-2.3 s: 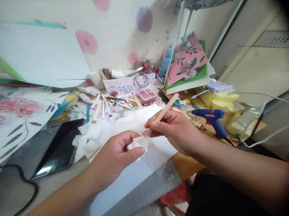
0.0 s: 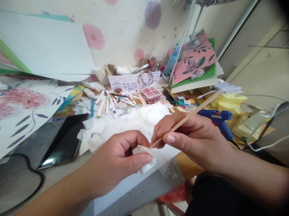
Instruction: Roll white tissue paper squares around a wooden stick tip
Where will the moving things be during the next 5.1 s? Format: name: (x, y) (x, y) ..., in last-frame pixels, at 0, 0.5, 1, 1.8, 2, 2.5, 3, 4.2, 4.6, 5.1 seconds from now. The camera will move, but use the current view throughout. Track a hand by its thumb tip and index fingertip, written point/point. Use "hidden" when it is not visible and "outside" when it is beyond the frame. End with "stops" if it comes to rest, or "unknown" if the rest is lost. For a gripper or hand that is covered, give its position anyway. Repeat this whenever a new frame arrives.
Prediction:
flat wooden craft stick: (185, 119) (186, 118) (191, 122) (186, 120) (186, 119) (186, 117) (185, 106) (185, 120) (185, 121) (186, 122)
small stack of white tissue squares: (145, 159) (145, 151) (148, 148) stops
left hand: (153, 155)/(146, 156) (149, 144)/(138, 143) (149, 148)/(141, 156) (147, 148)/(144, 155) (147, 148)/(144, 155) (148, 149)/(144, 155) (148, 150)/(145, 155) (148, 144)/(145, 151) stops
right hand: (161, 140)/(162, 143) (162, 140)/(166, 144) (160, 142)/(161, 148) (160, 142)/(161, 144) (160, 140)/(163, 143) (162, 135)/(164, 138) (170, 112)/(170, 118) (157, 140)/(161, 146) (157, 140)/(161, 147) (156, 142)/(157, 148)

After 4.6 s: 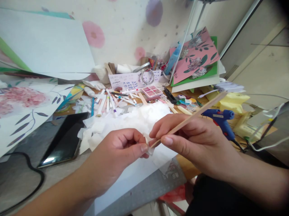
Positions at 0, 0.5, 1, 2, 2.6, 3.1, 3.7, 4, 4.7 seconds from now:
flat wooden craft stick: (188, 120) (189, 121) (187, 113) (189, 117) (181, 117) (186, 101) (180, 117) stops
right hand: (158, 139)/(163, 146) (157, 142)/(158, 148) (162, 129)/(164, 133) (161, 137)/(164, 141) (156, 134)/(160, 139) (167, 111)/(168, 113) (158, 132)/(160, 136) (158, 134)/(161, 138) (157, 134)/(161, 140)

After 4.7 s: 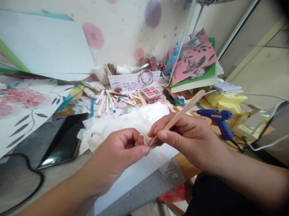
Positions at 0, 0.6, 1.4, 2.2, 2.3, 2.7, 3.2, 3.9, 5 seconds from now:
flat wooden craft stick: (177, 118) (189, 104) (176, 118) (175, 118) (176, 118) (176, 119) (176, 119) (176, 121) (177, 122)
small stack of white tissue squares: (146, 142) (147, 140) (147, 145) (145, 146) (145, 146) (145, 146) (145, 147) stops
left hand: (149, 147)/(142, 150) (144, 143)/(141, 149) (146, 142)/(142, 148) (146, 145)/(142, 152) (146, 146)/(141, 152) (147, 148)/(141, 153) stops
right hand: (155, 135)/(160, 140) (167, 114)/(167, 116) (155, 133)/(158, 137) (157, 131)/(159, 137) (156, 133)/(158, 139) (153, 136)/(156, 141) (154, 136)/(157, 141) (155, 138)/(159, 143) (158, 141)/(160, 144)

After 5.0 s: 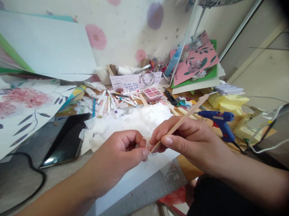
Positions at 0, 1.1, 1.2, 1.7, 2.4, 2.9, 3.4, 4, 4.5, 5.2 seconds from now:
flat wooden craft stick: (180, 123) (182, 124) (182, 124) (182, 122) (185, 124) (190, 104) (193, 124) (181, 111) (188, 124) (185, 110)
small stack of white tissue squares: (148, 149) (149, 147) (148, 147) (149, 147) (150, 146) (151, 141) stops
left hand: (148, 150)/(144, 155) (151, 155)/(144, 156) (152, 153)/(145, 155) (151, 154)/(145, 156) (150, 152)/(146, 156) (148, 149)/(142, 153) (150, 144)/(145, 148) (147, 145)/(143, 148) (147, 145)/(144, 148) (147, 148)/(143, 151)
right hand: (160, 141)/(163, 145) (158, 144)/(160, 148) (158, 144)/(159, 147) (159, 141)/(162, 145) (157, 142)/(160, 149) (169, 114)/(170, 118) (164, 137)/(164, 140) (163, 123)/(163, 127) (163, 140)/(164, 144) (164, 121)/(165, 123)

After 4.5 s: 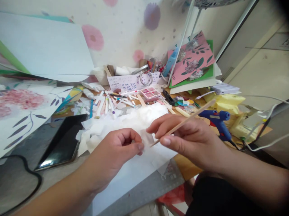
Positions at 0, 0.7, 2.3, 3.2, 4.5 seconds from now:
flat wooden craft stick: (183, 124) (180, 110) (180, 107) hidden (180, 119)
small stack of white tissue squares: (147, 140) (148, 142) (147, 141) (145, 141) (144, 147)
right hand: (158, 140)/(159, 144) (159, 121)/(161, 124) (161, 116)/(161, 119) unknown

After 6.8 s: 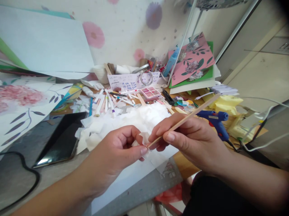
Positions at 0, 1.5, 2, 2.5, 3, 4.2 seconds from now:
flat wooden craft stick: (184, 121) (185, 123) (185, 121) (184, 122) (183, 112) (159, 126)
small stack of white tissue squares: (144, 143) (143, 143) (147, 149) (147, 147) (145, 143) (144, 142)
left hand: (149, 147)/(142, 148) (149, 145)/(143, 148) (146, 141)/(143, 153) (148, 142)/(145, 155) (145, 143)/(140, 151) (137, 145)/(135, 157)
right hand: (162, 137)/(159, 139) (160, 143)/(158, 146) (159, 136)/(161, 141) (157, 138)/(158, 145) (165, 123)/(162, 129) (143, 150)/(149, 147)

